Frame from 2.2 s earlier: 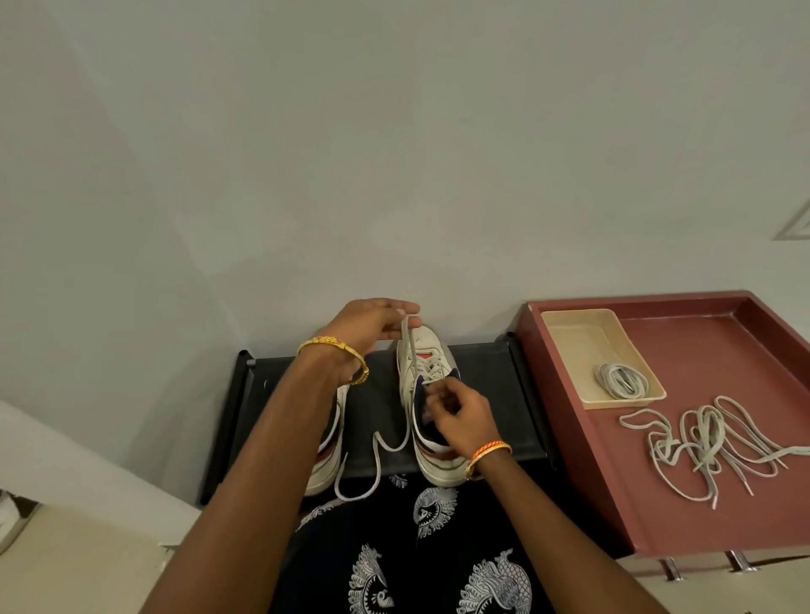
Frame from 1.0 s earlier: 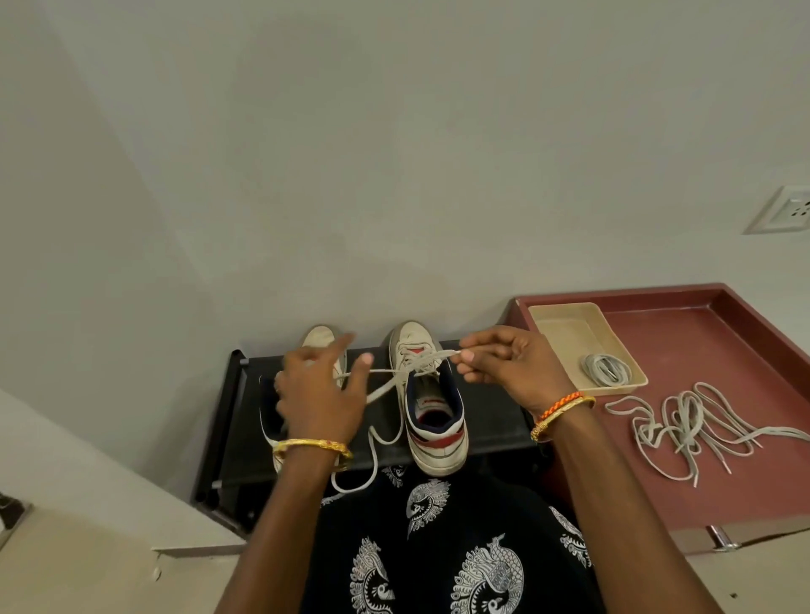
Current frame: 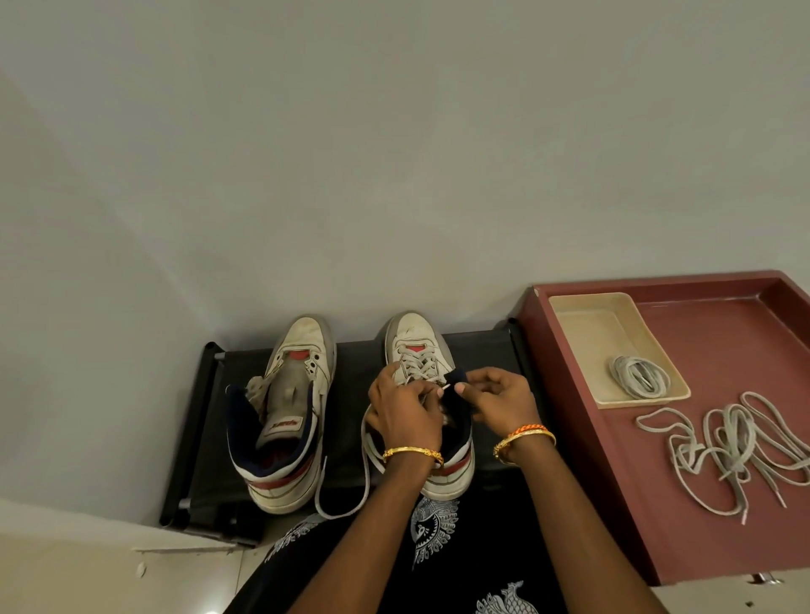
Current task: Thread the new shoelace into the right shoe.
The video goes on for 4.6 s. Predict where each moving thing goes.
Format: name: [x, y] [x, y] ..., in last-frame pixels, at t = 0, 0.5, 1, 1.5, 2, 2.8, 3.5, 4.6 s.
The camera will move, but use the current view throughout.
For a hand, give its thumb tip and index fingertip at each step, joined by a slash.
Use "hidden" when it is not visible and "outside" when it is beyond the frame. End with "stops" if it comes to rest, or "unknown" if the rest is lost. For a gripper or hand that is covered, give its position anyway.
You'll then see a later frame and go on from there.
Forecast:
white flat shoelace: [424, 371] [424, 370] [424, 368] [428, 391] [436, 388] [431, 378] [417, 373] [432, 283]
left hand: [436, 388]/[435, 386] [437, 384]/[436, 386] [451, 388]/[440, 385] [490, 439]/[462, 445] [466, 439]/[447, 438] [460, 440]/[444, 443] [382, 374]/[384, 392] outside
right hand: [456, 387]/[460, 382] [453, 391]/[453, 380] [462, 372]/[460, 373] [500, 303]/[492, 305] [481, 286]/[469, 294] [499, 330]/[480, 327] [458, 373]/[461, 394] outside

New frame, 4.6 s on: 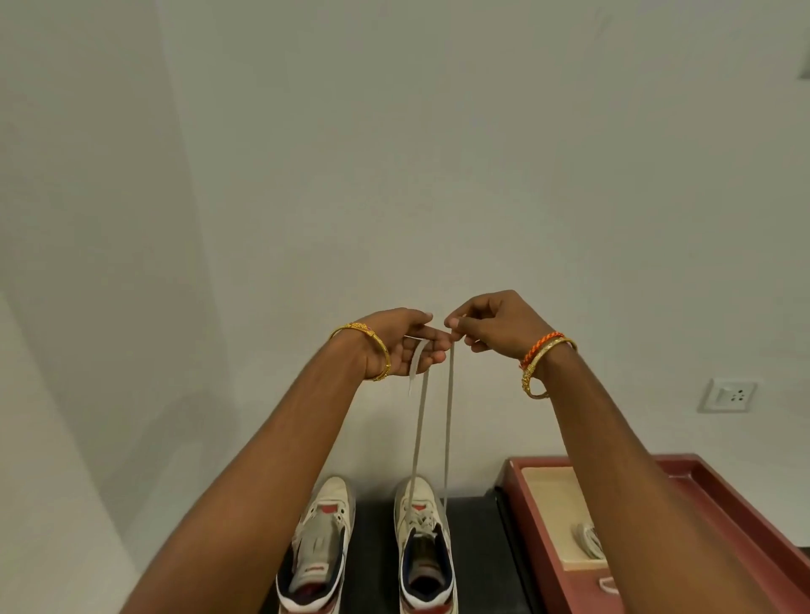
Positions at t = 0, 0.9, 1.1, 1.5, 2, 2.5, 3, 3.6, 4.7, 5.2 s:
white flat shoelace: [430, 449] [423, 464] [417, 482] [409, 469] [425, 444] [430, 445] [433, 452] [429, 457] [424, 442] [426, 478]
left hand: [429, 320]/[445, 342] [437, 329]/[453, 338] [408, 348]/[437, 345] [396, 341]/[420, 340] [417, 321]/[437, 328] [442, 319]/[461, 348] [445, 338]/[455, 348] [439, 346]/[447, 365] [377, 359]/[381, 384] [398, 453]/[388, 444]
right hand: [453, 318]/[448, 323] [483, 379]/[468, 370] [477, 481]/[463, 479] [445, 500]/[440, 508] [462, 332]/[462, 328] [440, 314]/[435, 311] [440, 352]/[431, 341] [448, 349]/[439, 356] [501, 366]/[495, 372] [523, 405]/[518, 410]

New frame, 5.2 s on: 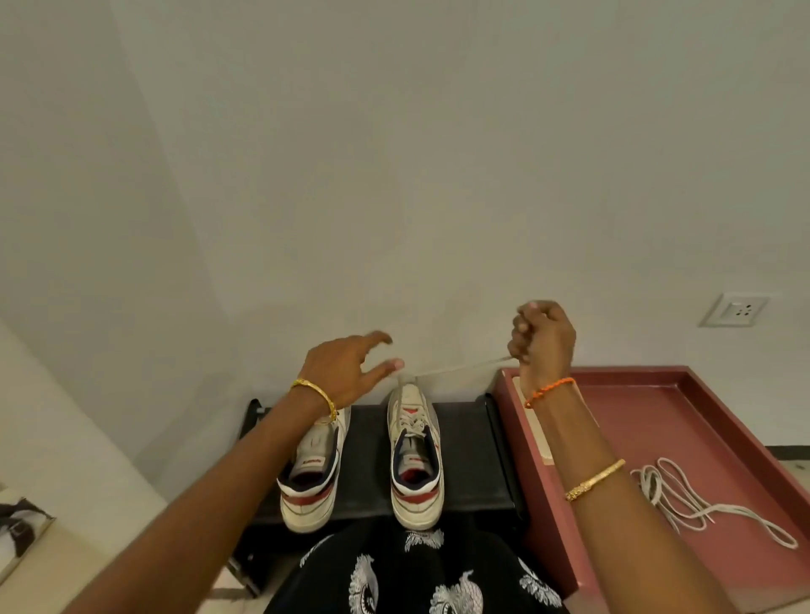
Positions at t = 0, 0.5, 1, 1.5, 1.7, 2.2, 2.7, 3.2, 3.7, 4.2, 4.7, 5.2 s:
white flat shoelace: [415, 386] [413, 428] [414, 428] [415, 435] [413, 434] [411, 420] [410, 417] [408, 421] [411, 422] [406, 422] [413, 431] [413, 429]
left hand: [387, 362]/[377, 353] [285, 436]/[269, 441] [406, 416]/[401, 432] [379, 432]/[379, 448] [377, 428]/[382, 442] [407, 405]/[418, 403] [413, 415]/[413, 402] [401, 418]/[409, 409] [403, 411]/[405, 422] [404, 408]/[411, 418] [409, 405]/[407, 422] [408, 413]/[404, 418]
right hand: [521, 315]/[516, 320] [584, 468]/[580, 456] [426, 429]/[430, 433] [455, 440]/[457, 449] [454, 437]/[453, 449] [420, 406]/[415, 402] [413, 418]/[415, 403] [412, 409]/[407, 406] [424, 404]/[425, 408] [406, 416]/[413, 436] [416, 455]/[439, 465] [424, 436]/[428, 457]

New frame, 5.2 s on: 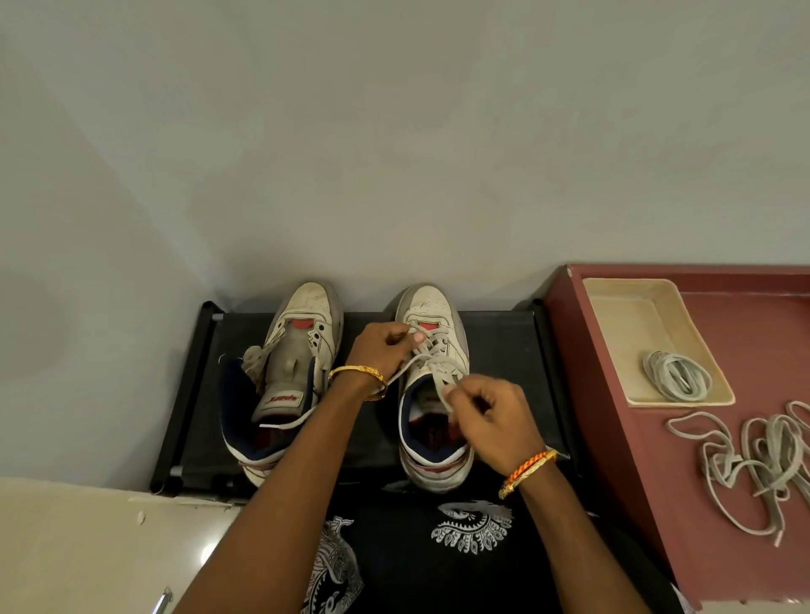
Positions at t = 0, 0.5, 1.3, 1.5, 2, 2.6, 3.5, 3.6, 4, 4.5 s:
left hand: [426, 334]/[419, 338] [403, 339]/[409, 365] [439, 350]/[437, 334] [438, 349]/[432, 324] [433, 341]/[435, 324] [425, 336]/[430, 338] [409, 341]/[415, 351] [407, 344]/[415, 354] [410, 349]/[415, 354] [393, 354]/[386, 352]
right hand: [453, 378]/[458, 409] [465, 360]/[468, 381] [437, 344]/[434, 330] [432, 345]/[435, 326] [439, 331]/[433, 330] [453, 321]/[449, 325] [452, 364]/[473, 380] [453, 369]/[472, 385] [454, 367]/[469, 385] [443, 418]/[450, 386]

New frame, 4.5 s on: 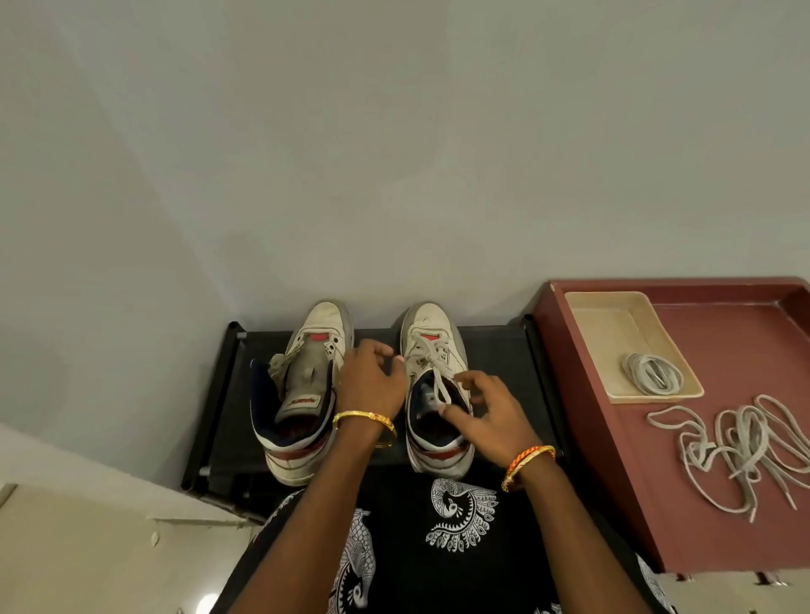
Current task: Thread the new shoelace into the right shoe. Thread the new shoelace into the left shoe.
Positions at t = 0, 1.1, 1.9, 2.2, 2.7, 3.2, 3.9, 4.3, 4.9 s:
white sneaker with navy lining (right foot): [435, 390] [435, 390] [435, 390] [435, 390] [435, 390] [437, 389] [488, 382] [496, 376] [496, 376]
white sneaker with navy lining (left foot): [302, 392] [302, 392] [302, 392] [302, 392] [302, 392] [302, 392] [302, 392] [302, 392] [333, 390]
white flat shoelace: [652, 373] [639, 363] [560, 324] [432, 360] [368, 386] [356, 398] [356, 400] [349, 395] [398, 405]
left hand: [399, 355]/[393, 354] [459, 410]/[446, 418] [471, 329]/[476, 335] [415, 358]/[421, 360] [324, 316]/[340, 317] [312, 377]/[309, 375] [309, 386]/[300, 383] [323, 300]/[323, 301] [307, 382]/[312, 365]
right hand: [444, 409]/[450, 382] [655, 363]/[657, 358] [568, 324]/[561, 309] [442, 363]/[422, 334] [402, 357]/[410, 346] [459, 415]/[464, 408] [470, 366]/[471, 348] [340, 312]/[334, 304] [373, 342]/[371, 341]

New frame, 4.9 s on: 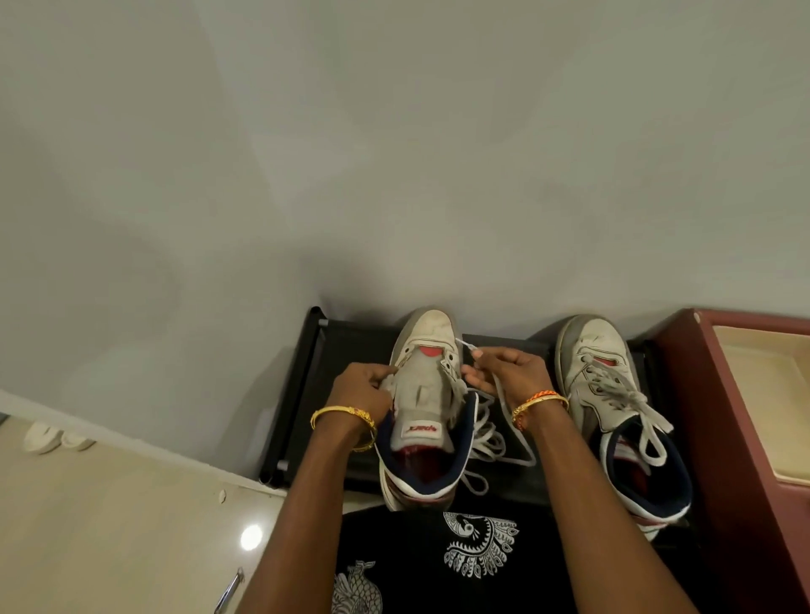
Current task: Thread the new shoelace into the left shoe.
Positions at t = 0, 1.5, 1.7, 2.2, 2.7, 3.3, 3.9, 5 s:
white sneaker with navy lining (left foot): [425, 408] [448, 413] [443, 412] [434, 415] stops
white flat shoelace: [490, 430] [499, 443] [495, 443] [493, 440] [497, 437] [486, 452] [430, 365] [422, 353]
left hand: [396, 393]/[401, 372] [448, 359]/[452, 358] [442, 349]/[431, 332] [372, 298]/[365, 293] [413, 330]/[416, 328] [423, 363]/[419, 354] [434, 358]/[426, 351] [389, 336]/[390, 332]
right hand: [472, 358]/[471, 357] [455, 370]/[476, 356] [446, 372]/[477, 353] [442, 371]/[471, 347] [447, 345]/[446, 345] [443, 354]/[437, 354] [431, 362]/[423, 358] [449, 388]/[469, 382]

